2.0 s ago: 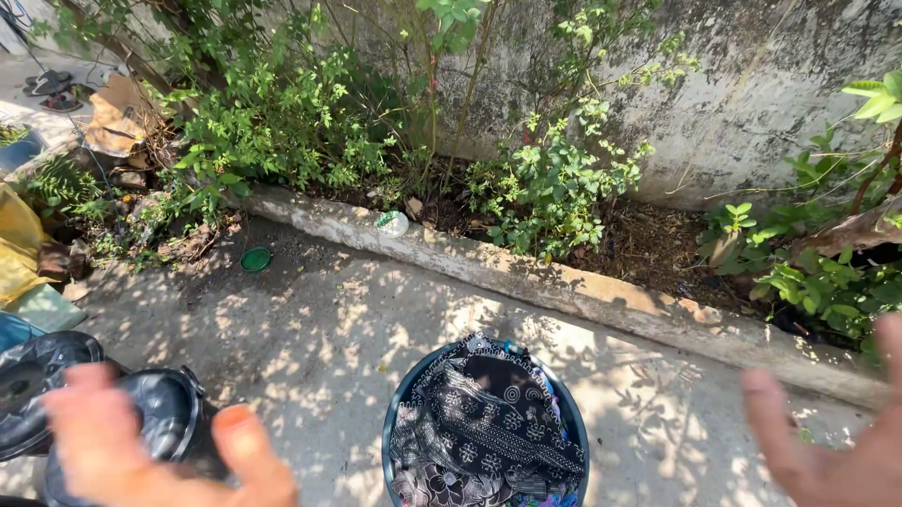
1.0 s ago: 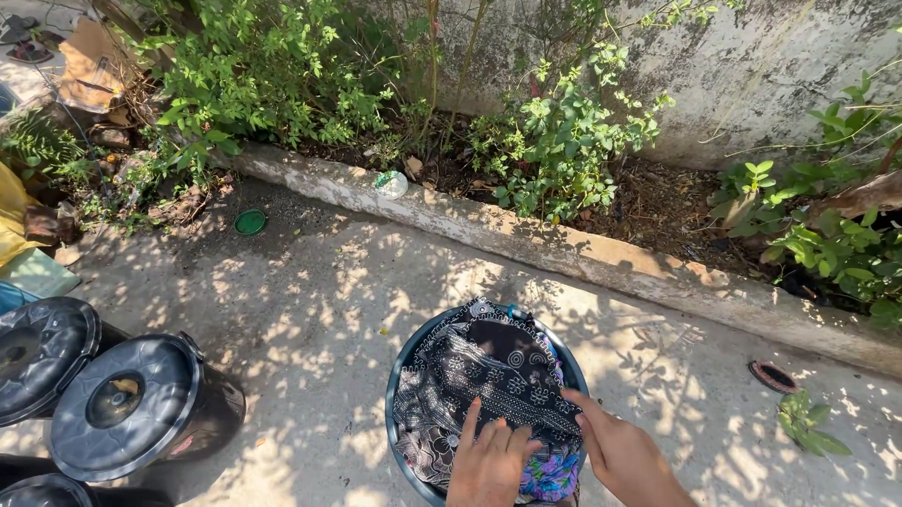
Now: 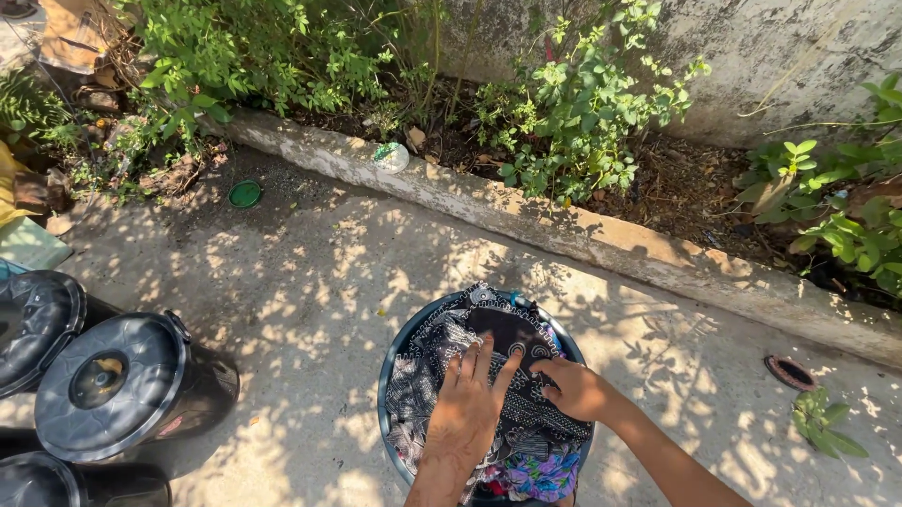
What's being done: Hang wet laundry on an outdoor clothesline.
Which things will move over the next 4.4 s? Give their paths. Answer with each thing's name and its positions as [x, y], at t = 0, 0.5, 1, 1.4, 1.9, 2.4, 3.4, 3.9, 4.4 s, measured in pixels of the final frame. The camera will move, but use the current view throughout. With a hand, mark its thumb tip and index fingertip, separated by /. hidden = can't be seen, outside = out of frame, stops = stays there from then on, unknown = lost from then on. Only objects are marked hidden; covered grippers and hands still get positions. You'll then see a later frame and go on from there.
black striped cloth with sunflower medallion: [505, 399] [505, 399] [482, 372] [460, 389] hidden hidden hidden outside hidden
left hand: [484, 402]/[509, 347] [512, 477]/[504, 438] [503, 442]/[496, 394] [509, 485]/[496, 424] [510, 381]/[503, 326] [636, 439]/[561, 355] [567, 367]/[533, 348] [435, 326]/[435, 283] [587, 359]/[564, 317]
right hand: [548, 375]/[535, 348] [528, 390]/[528, 380] [565, 453]/[580, 421] [493, 439]/[493, 430] [526, 444]/[532, 386] [636, 323]/[627, 304] [683, 261]/[666, 281] [708, 243]/[706, 254] [607, 350]/[587, 309]

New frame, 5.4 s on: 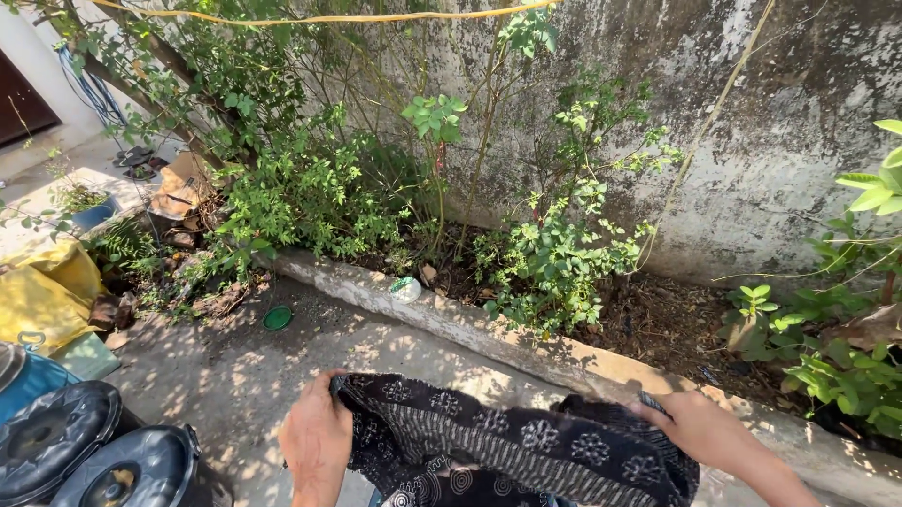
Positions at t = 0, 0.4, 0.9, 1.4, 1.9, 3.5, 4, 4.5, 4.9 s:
black striped cloth with sunflower medallion: [507, 444] [518, 444] [548, 444] [600, 412] [856, 257] outside outside outside outside
left hand: [339, 402]/[340, 374] [340, 379]/[320, 381] [381, 395]/[371, 375] [482, 327]/[457, 309] [712, 186]/[660, 89] outside outside outside outside
right hand: [638, 399]/[653, 409] [766, 378]/[742, 375] [756, 427]/[758, 425] [805, 390]/[796, 337] outside outside outside outside outside

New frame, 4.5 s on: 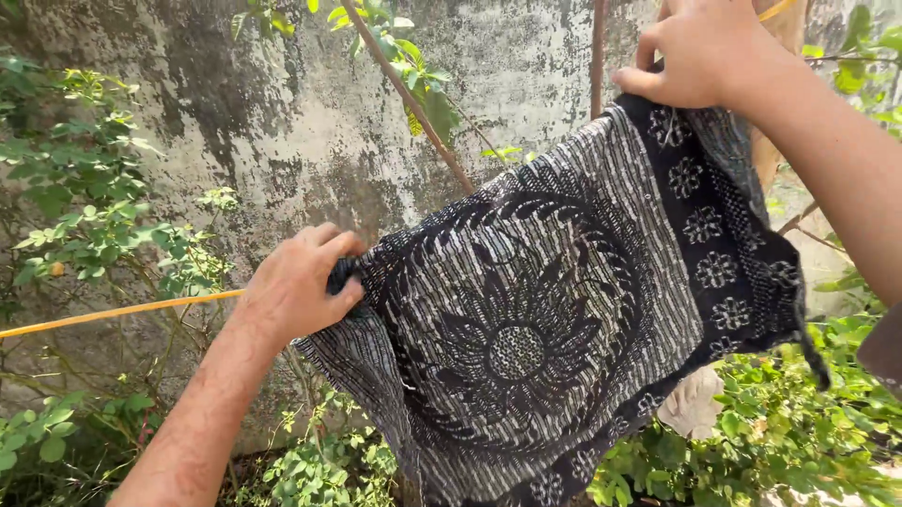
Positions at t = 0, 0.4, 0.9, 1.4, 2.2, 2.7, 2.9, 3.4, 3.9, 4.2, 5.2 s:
black striped cloth with sunflower medallion: [536, 324] [515, 298] [497, 295] [472, 316] [466, 319] [471, 338] [457, 334] [463, 345] [445, 337] [441, 333] outside
left hand: [369, 282]/[355, 252] [298, 253]/[310, 234] [225, 228]/[218, 225] [176, 253]/[155, 251] [169, 343]/[119, 334] [137, 324]/[115, 316] [264, 251]/[244, 258] [459, 225]/[435, 207] [240, 285]/[220, 332] [221, 291]/[196, 319] outside
right hand: [623, 80]/[662, 72] [661, 91]/[656, 59] [658, 73]/[669, 71] [681, 58]/[688, 45] [678, 45]/[680, 40] [668, 77]/[673, 72] [633, 100]/[655, 85] [465, 191]/[498, 178] [547, 165]/[570, 156] [536, 148]/[571, 138] outside

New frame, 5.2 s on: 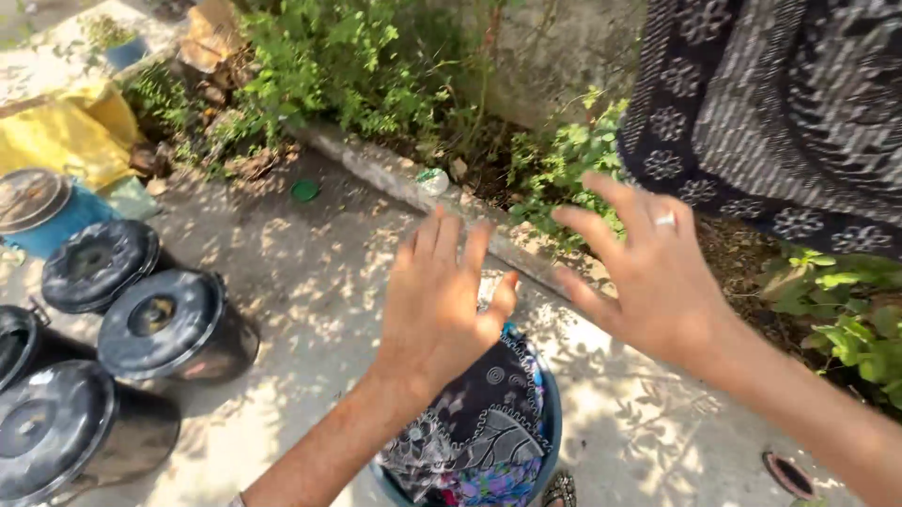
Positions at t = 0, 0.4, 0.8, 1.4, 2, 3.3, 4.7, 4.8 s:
grey-black floral cloth with spirals: [472, 408] [472, 408] [472, 408] [453, 413] [444, 405] [508, 389] [604, 360] [600, 364]
left hand: [507, 277]/[479, 224] [418, 462]/[402, 420] [418, 480]/[411, 449] [425, 486]/[415, 471] [409, 497]/[418, 440] [493, 406]/[497, 347] [467, 411]/[465, 401] [454, 399]/[452, 384]
right hand: [558, 278]/[558, 220] [426, 470]/[420, 437] [440, 493]/[443, 483] [440, 501]/[441, 485] [426, 495]/[427, 478] [515, 390]/[519, 367] [738, 314]/[702, 293] [754, 296]/[722, 264]

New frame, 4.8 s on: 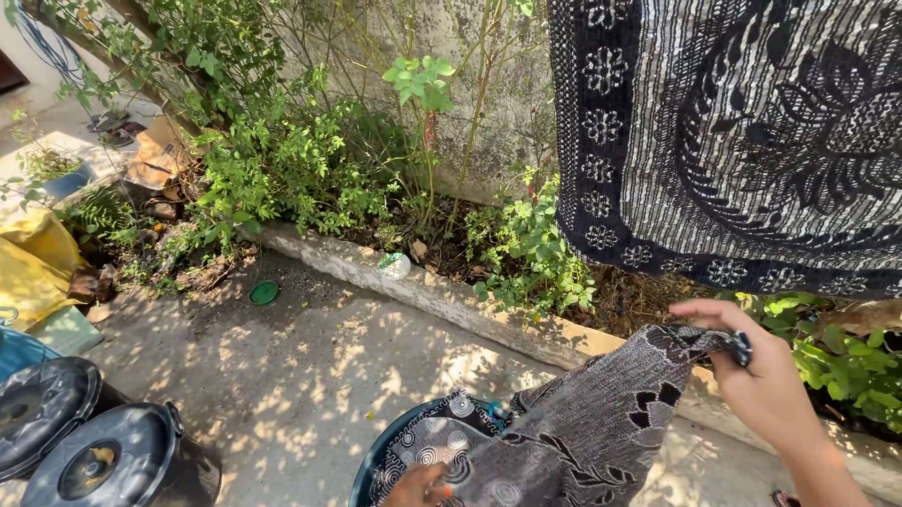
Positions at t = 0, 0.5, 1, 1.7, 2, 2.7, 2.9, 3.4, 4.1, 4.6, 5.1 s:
grey-black floral cloth with spirals: [592, 430] [543, 409] [527, 386] [497, 237] [475, 179] [442, 125] [418, 84] [437, 5] [395, 126] [402, 109] [416, 99]
left hand: [449, 486]/[445, 468] [374, 401]/[350, 381] [331, 371]/[336, 365] [326, 181]/[298, 151] [326, 118]/outside [267, 63]/outside [273, 7]/outside outside outside [296, 23]/[289, 24] [278, 10]/[283, 18]
right hand: [720, 356]/[686, 329] [725, 372]/[690, 311] [704, 350]/[692, 316] [649, 212]/[698, 124] [651, 126]/outside [610, 20]/outside outside outside [591, 29]/[616, 7] [611, 62]/[640, 16] outside

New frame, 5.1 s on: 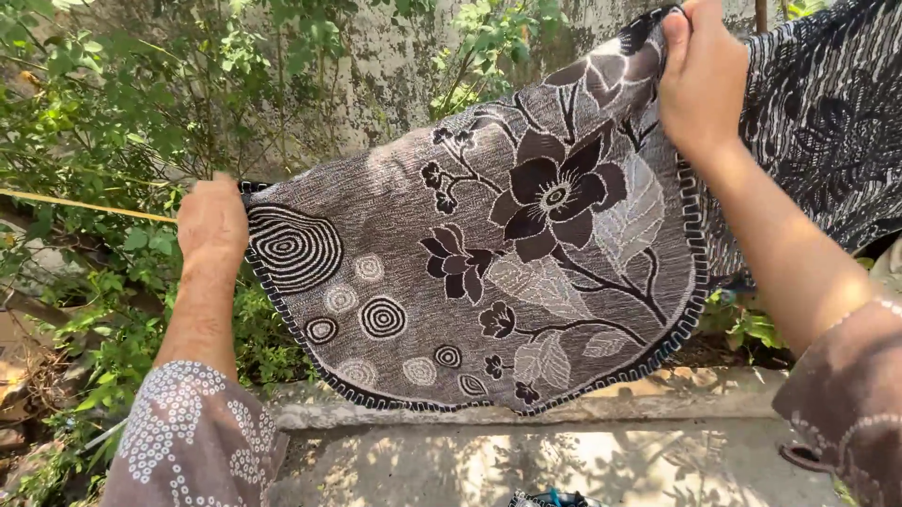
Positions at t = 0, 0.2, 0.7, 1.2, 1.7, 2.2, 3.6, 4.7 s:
grey-black floral cloth with spirals: [479, 253] [472, 284] [452, 262] [455, 251] [454, 285] stops
left hand: [225, 188]/[228, 194] [231, 181]/[227, 191] [221, 177]/[227, 193] [255, 198]/[240, 206] [304, 212]/[260, 176] [536, 506]/[526, 462] outside outside
right hand: [682, 22]/[685, 26] [647, 72]/[654, 69] [631, 120]/[646, 124] [631, 157]/[647, 123] [629, 185]/[652, 131] outside/[539, 453] outside outside/[599, 486]

